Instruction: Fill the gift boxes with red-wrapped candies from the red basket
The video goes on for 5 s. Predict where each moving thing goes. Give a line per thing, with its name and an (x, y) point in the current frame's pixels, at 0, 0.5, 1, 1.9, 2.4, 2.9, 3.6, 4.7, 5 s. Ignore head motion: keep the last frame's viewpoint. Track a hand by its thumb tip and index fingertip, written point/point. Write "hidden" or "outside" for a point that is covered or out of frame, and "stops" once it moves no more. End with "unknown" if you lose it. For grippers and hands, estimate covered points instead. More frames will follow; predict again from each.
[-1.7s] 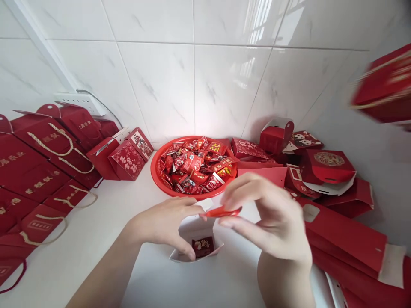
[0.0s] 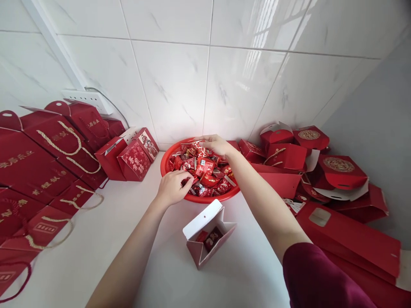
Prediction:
red floral gift box: (209, 237) (209, 237) (213, 239) (220, 244) (223, 257) (162, 221) (100, 184) (96, 186) (96, 186)
red gift box with window: (279, 182) (279, 182) (279, 182) (279, 182) (279, 182) (279, 182) (279, 182) (282, 186) (281, 264)
red and white wrapped candy: (200, 145) (228, 193) hidden hidden hidden hidden hidden hidden hidden
left hand: (192, 178)/(194, 182) (194, 179)/(194, 181) (216, 270)/(214, 204) (213, 238)/(218, 230) (215, 253)/(219, 252) unknown
right hand: (198, 145)/(193, 142) (230, 184)/(223, 178) (240, 246)/(228, 199) (240, 247)/(230, 244) (239, 251)/(235, 226) (241, 246)/(233, 233) (237, 244)/(227, 242) (297, 192)/(301, 186) (326, 236)/(312, 244)

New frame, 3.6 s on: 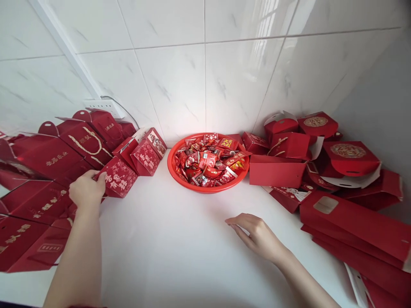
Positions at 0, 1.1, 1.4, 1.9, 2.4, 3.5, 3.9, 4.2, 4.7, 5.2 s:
red gift box with window: (276, 172) (282, 174) (264, 235) (220, 221) (210, 222) stops
red basket of candies: (208, 162) (208, 162) (208, 162) (208, 162) (208, 162) (208, 162) (208, 162) (208, 162) (205, 159) (191, 158)
large red snack packet: hidden hidden hidden hidden hidden (211, 168) (208, 163) (199, 184) (187, 183) (193, 185)
left hand: (111, 172)/(101, 175) (170, 187)/(171, 182) (178, 204)/(183, 198) (209, 224)/(213, 220) (203, 205)/(213, 207) (206, 207)/(203, 219) (200, 188)/(204, 191) (197, 183)/(205, 186) (186, 183)/(191, 179) (194, 186)/(196, 182)
right hand: (235, 226)/(226, 224) (296, 179)/(302, 174) (306, 213)/(293, 219) (233, 211)/(225, 214) (234, 212)/(214, 206) (208, 159)/(204, 148) (213, 161)/(206, 156) (208, 196)/(197, 199) (242, 165)/(245, 155) (217, 171)/(231, 154)

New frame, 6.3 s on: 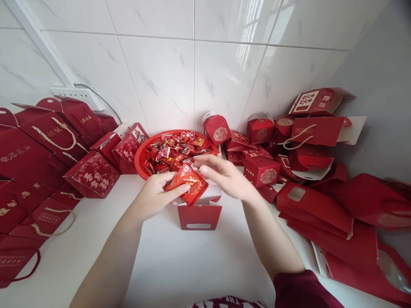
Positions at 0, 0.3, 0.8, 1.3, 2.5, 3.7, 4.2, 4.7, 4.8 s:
large red snack packet: (188, 183) (193, 185) (218, 176) (197, 206) (202, 202) stops
red gift box with window: (316, 210) (316, 210) (316, 210) (316, 210) (316, 210) (313, 207) (284, 196) (263, 198) (263, 198)
plain red gift box: (329, 240) (329, 240) (329, 240) (329, 240) (329, 240) (316, 231) (258, 198) (242, 197) (242, 197)
red gift box with window: (372, 274) (372, 274) (372, 274) (372, 274) (372, 274) (372, 274) (372, 274) (367, 259) (347, 229)
small red box with gold lettering: hidden hidden (301, 179) (301, 179) (240, 125) stops
red hexagonal box with gold emblem: (376, 202) (376, 202) (376, 202) (376, 202) (376, 202) (376, 202) (343, 228) (285, 194) (285, 194)
left hand: (192, 185)/(192, 180) (196, 192)/(187, 179) (200, 209)/(198, 209) (196, 221)/(196, 202) (196, 212)/(190, 213) (198, 208)/(186, 211) (198, 209)/(191, 206) stops
right hand: (200, 168)/(193, 161) (192, 185)/(195, 183) (221, 178)/(223, 173) (205, 207)/(201, 210) (240, 140)/(250, 128) (321, 201)/(332, 197) (291, 227)/(288, 226) (343, 242)/(393, 261) (328, 229)/(358, 235)

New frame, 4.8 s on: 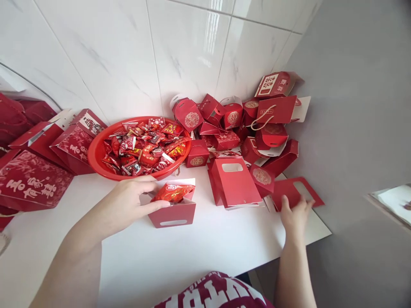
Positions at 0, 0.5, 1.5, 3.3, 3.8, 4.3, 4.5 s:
red gift box with window: (173, 210) (166, 217) (166, 217) (170, 227) (170, 225) (163, 210) (164, 206)
red gift box with window: (295, 193) (280, 189) (280, 189) (280, 189) hidden hidden hidden
left hand: (169, 202)/(160, 203) (162, 191)/(161, 193) (168, 204)/(168, 191) (142, 209)/(139, 222) (144, 205)/(142, 217) (144, 198)/(148, 207) (141, 201)/(146, 211)
right hand: (283, 196)/(302, 196) (236, 178)/(230, 171) (173, 203)/(167, 194) unknown

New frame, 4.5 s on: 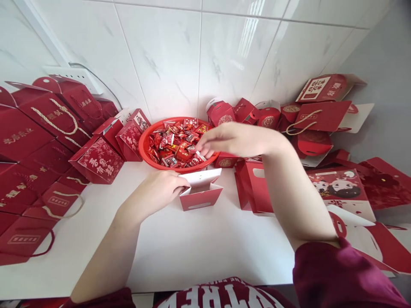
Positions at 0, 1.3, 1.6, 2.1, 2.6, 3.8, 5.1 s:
red gift box with window: (200, 193) (197, 199) (198, 201) (200, 199) (200, 196) (202, 194) (194, 204)
red-wrapped candy: hidden (173, 138) (194, 179) hidden hidden hidden hidden
red-wrapped candy: hidden hidden hidden hidden (150, 146) (198, 183) hidden
left hand: (181, 185)/(184, 195) (184, 193)/(182, 202) (187, 192)/(188, 196) (178, 181)/(183, 182) (148, 144)/(148, 144) (195, 182)/(200, 182) (187, 197)/(185, 200)
right hand: (208, 147)/(200, 154) (182, 138)/(171, 142) (210, 175)/(192, 177) (208, 197)/(203, 188) (212, 192)/(205, 188) (211, 191)/(204, 184) (215, 195)/(194, 201)

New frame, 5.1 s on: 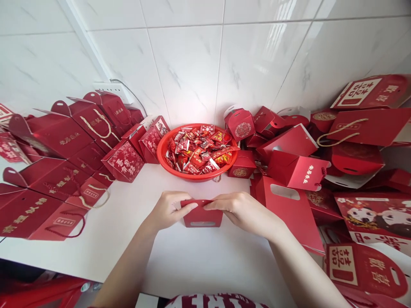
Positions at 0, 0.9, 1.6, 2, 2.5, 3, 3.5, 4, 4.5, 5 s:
red gift box with window: (203, 213) (139, 163) (137, 160) stops
red gift box with window: (292, 211) (292, 211) (292, 211) (292, 211) (292, 211) (323, 203) (253, 164) (227, 202) (218, 195) (223, 207)
red box with gold emblem and lettering: (297, 171) (297, 171) (297, 171) (297, 171) (297, 171) (309, 144) (313, 170) (314, 175) stops
left hand: (196, 204)/(195, 207) (129, 156)/(122, 162) (130, 154)/(121, 160) (139, 149)/(124, 141) (273, 239)/(283, 225) (272, 219)/(281, 218) (212, 159)/(215, 154) (213, 179)/(208, 187) (211, 180)/(210, 181) (216, 192)/(213, 201)
right hand: (226, 206)/(203, 209) (265, 185)/(254, 177) (362, 176)/(354, 173) (338, 177)/(334, 166) (287, 183)/(282, 186) (304, 172)/(311, 152) (321, 179)/(318, 188) (225, 210)/(212, 206) (224, 198)/(222, 200) (221, 199)/(226, 203)

